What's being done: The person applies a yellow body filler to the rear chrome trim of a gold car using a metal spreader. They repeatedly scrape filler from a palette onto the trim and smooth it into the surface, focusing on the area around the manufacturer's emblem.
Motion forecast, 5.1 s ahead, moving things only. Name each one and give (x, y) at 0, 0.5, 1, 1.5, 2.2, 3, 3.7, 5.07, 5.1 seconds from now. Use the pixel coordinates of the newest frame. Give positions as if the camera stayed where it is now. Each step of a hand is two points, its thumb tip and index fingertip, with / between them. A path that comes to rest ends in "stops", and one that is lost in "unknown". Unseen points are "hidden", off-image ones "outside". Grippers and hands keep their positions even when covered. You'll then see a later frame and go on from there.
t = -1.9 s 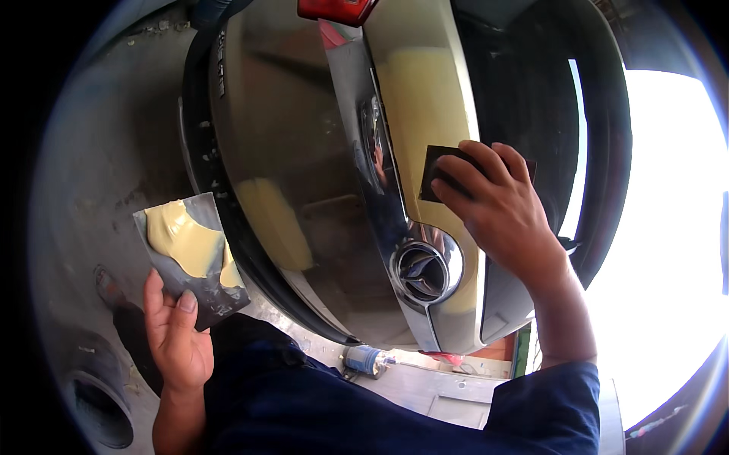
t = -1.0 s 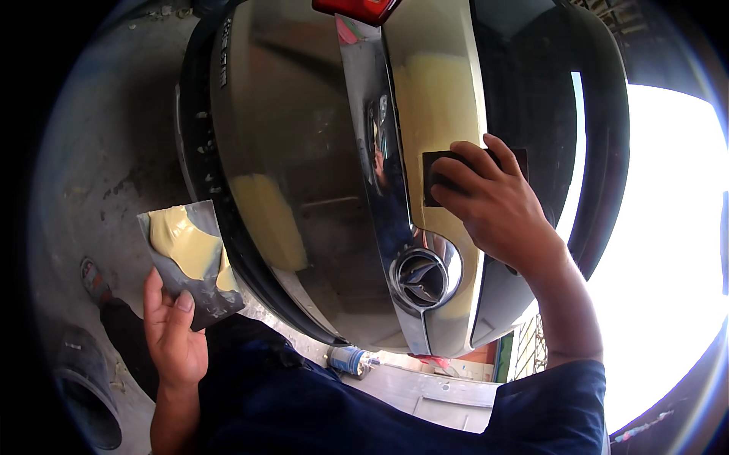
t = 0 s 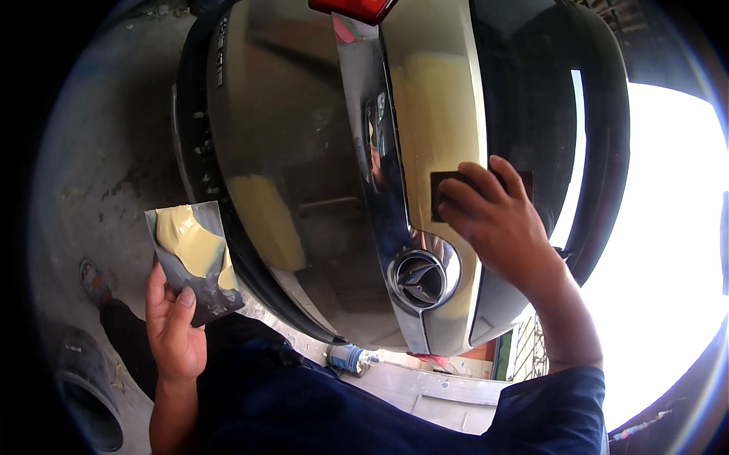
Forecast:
metal palette with yellow filler: (194, 263) (200, 263) (203, 267) (218, 266) (243, 264) (269, 259) (276, 259) (284, 267) (283, 266)
flat metal spreader: (481, 197) (481, 206) (484, 206) (479, 205) (454, 241) (464, 156) (464, 222) (480, 234) (480, 231)
right hand: (467, 224)/(456, 214) (467, 233)/(454, 221) (469, 232)/(455, 220) (464, 234)/(453, 224) (458, 266)/(442, 246) (462, 180)/(448, 148) (453, 240)/(450, 214) (472, 255)/(463, 231) (475, 253)/(465, 227)

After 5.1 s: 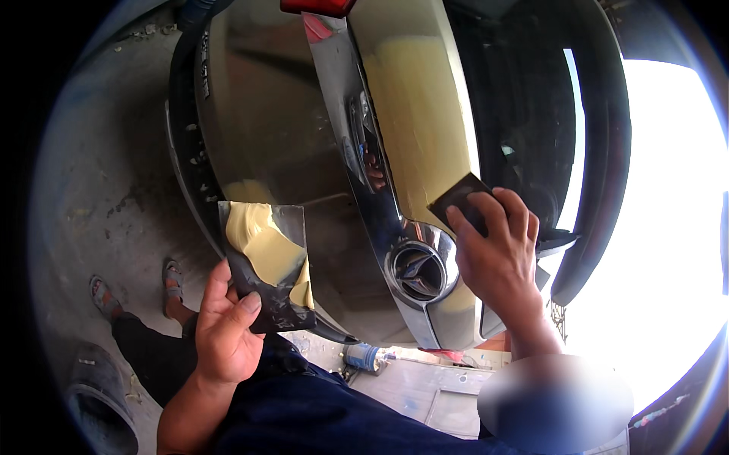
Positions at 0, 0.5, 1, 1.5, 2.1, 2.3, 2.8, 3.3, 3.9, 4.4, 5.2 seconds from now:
metal palette with yellow filler: (269, 266) (275, 266) (309, 271) (339, 282) (440, 274) (469, 256) (416, 124) (294, 134) (289, 143) (286, 151) (222, 172)
flat metal spreader: (475, 216) (476, 233) (388, 322) (405, 355) (461, 360) (431, 354) (328, 290) (355, 265) (371, 256) (363, 260) (290, 165)
left hand: (251, 300)/(250, 247) (258, 297)/(254, 245) (294, 313)/(285, 240) (316, 321)/(326, 236) (436, 307)/(433, 237) (464, 296)/(468, 220) (404, 119)/(426, 93) (278, 116)/(313, 110) unknown
right hand: (472, 240)/(457, 213) (469, 255)/(461, 232) (377, 366)/(378, 326) (428, 374)/(401, 337) (446, 396)/(477, 357) (395, 382)/(453, 344) (290, 328)/(341, 284) (353, 284)/(361, 284) (370, 273)/(378, 275) (358, 286)/(369, 282) (402, 234)/(403, 253)

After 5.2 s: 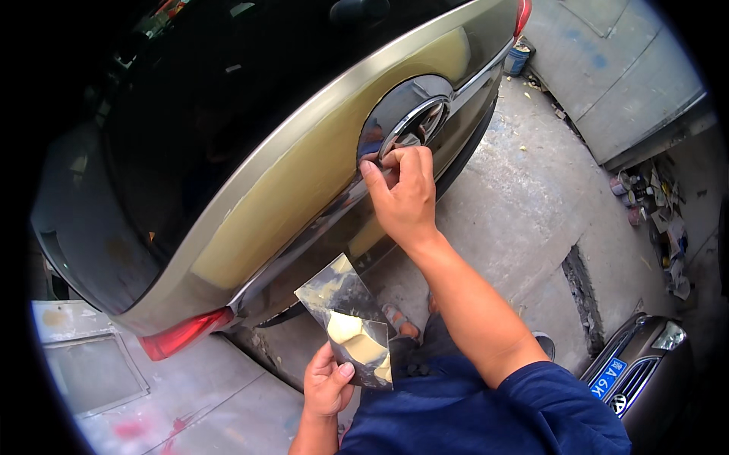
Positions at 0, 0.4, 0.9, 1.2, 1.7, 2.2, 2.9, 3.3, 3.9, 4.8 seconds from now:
metal palette with yellow filler: (361, 350) (360, 350) (353, 350) (378, 349) (369, 347) (228, 330) (145, 290) stops
flat metal spreader: (341, 298) (340, 299) (334, 295) (373, 290) (382, 297) (389, 312) (370, 279) (375, 258) (366, 241) (351, 254)
left hand: (351, 368)/(344, 330) (350, 369)/(343, 331) (342, 368)/(337, 329) (362, 364)/(365, 326) (355, 358)/(367, 322) (224, 351)/(213, 317) (143, 314)/(132, 283) (148, 318)/(139, 291) (148, 320)/(136, 289) (147, 321)/(130, 284)
right hand: (369, 168)/(389, 162) (366, 172)/(387, 162) (398, 235)/(391, 232) (392, 283)/(386, 274) (413, 303)/(388, 300) (393, 325)/(395, 318) (371, 290)/(373, 282) (372, 272)/(377, 258) (365, 251)/(372, 239) (351, 263)/(356, 265)

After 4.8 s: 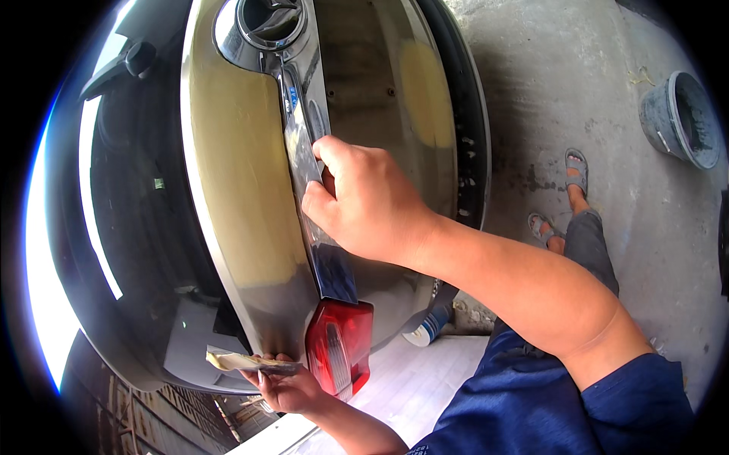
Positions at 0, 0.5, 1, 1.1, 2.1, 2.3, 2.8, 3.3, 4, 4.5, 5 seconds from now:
metal palette with yellow filler: (251, 361) (252, 361) (253, 362) (252, 361) (251, 362) (251, 363) (250, 363) (252, 363) (253, 365) (250, 362) (304, 346)
flat metal spreader: (309, 176) (310, 206) (312, 227) (313, 229) (317, 267) (318, 276) (323, 258) (311, 245) (313, 282) (316, 296) (379, 298)
left hand: (263, 380)/(237, 361) (264, 379)/(239, 358) (264, 380)/(241, 360) (263, 379)/(239, 360) (263, 381)/(237, 360) (264, 383)/(239, 361) (263, 384)/(237, 361) (260, 379)/(237, 360) (261, 381)/(237, 360) (259, 379)/(233, 358) (308, 371)/(280, 341)
right hand: (321, 184)/(334, 179) (316, 212)/(330, 199) (321, 232)/(330, 217) (322, 236)/(331, 219) (324, 286)/(329, 263) (326, 297)/(330, 272) (333, 274)/(338, 250) (321, 262)/(329, 247) (319, 301)/(324, 279) (324, 314)/(334, 302) (424, 322)/(400, 301)

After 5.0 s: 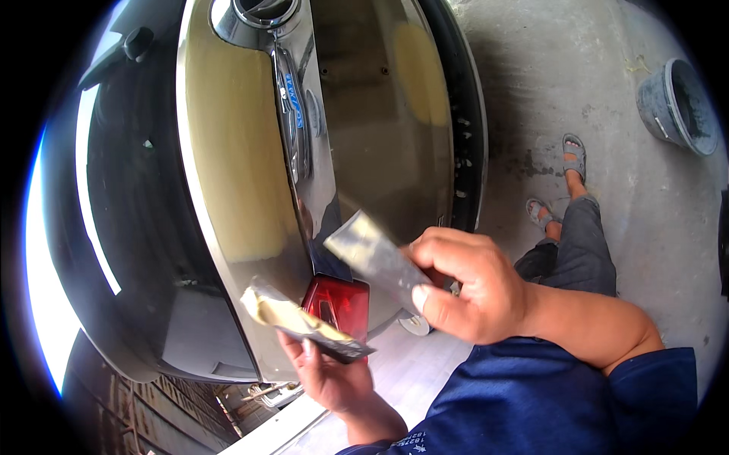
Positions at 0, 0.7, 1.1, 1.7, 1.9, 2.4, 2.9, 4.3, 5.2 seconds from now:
metal palette with yellow filler: (303, 323) (281, 328) (282, 361) (380, 367) (382, 394) (380, 314) (376, 334) (531, 298) (561, 228)
flat metal spreader: (382, 264) (435, 236) (418, 336) outside (409, 410) (518, 197) (409, 327) (441, 169) (517, 168)
left hand: (308, 349)/(279, 319) (293, 358)/(253, 335) (325, 400)/(267, 386) (371, 388)/(351, 355) (377, 400)/(359, 373) (383, 346)/(347, 313) (399, 377)/(356, 343) (556, 318)/(531, 310) (585, 226)/(567, 239)
right hand: (427, 288)/(402, 266) (466, 262)/(440, 246) (439, 327)/(416, 299) outside (470, 410)/(405, 425) (541, 230)/(513, 191) (485, 382)/(428, 369) (467, 148)/(443, 161) (537, 128)/(524, 171)

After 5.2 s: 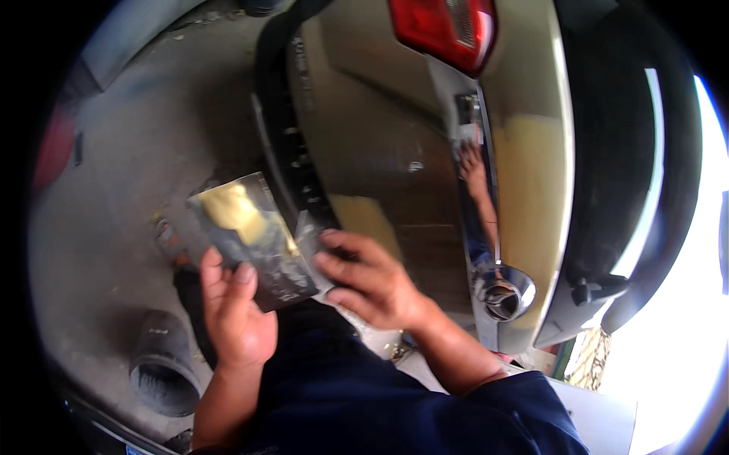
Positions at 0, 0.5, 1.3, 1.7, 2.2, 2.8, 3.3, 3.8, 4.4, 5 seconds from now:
metal palette with yellow filler: (253, 240) (228, 236) (228, 244) (263, 273) stops
flat metal spreader: (325, 256) (310, 252) (436, 217) (555, 169) (542, 159) (540, 149) (540, 149) (544, 148) (540, 140) (540, 135)
left hand: (244, 269)/(231, 230) (231, 270)/(213, 236) (222, 279)/(209, 254) (256, 288)/(251, 270) stops
right hand: (332, 296)/(322, 261) (329, 293)/(313, 264) (435, 265)/(424, 232) (561, 206)/(541, 181) (538, 197)/(516, 179) (527, 185)/(519, 174) (528, 185)/(519, 173) (537, 185)/(519, 173) (529, 173)/(522, 164) (528, 167)/(519, 157)

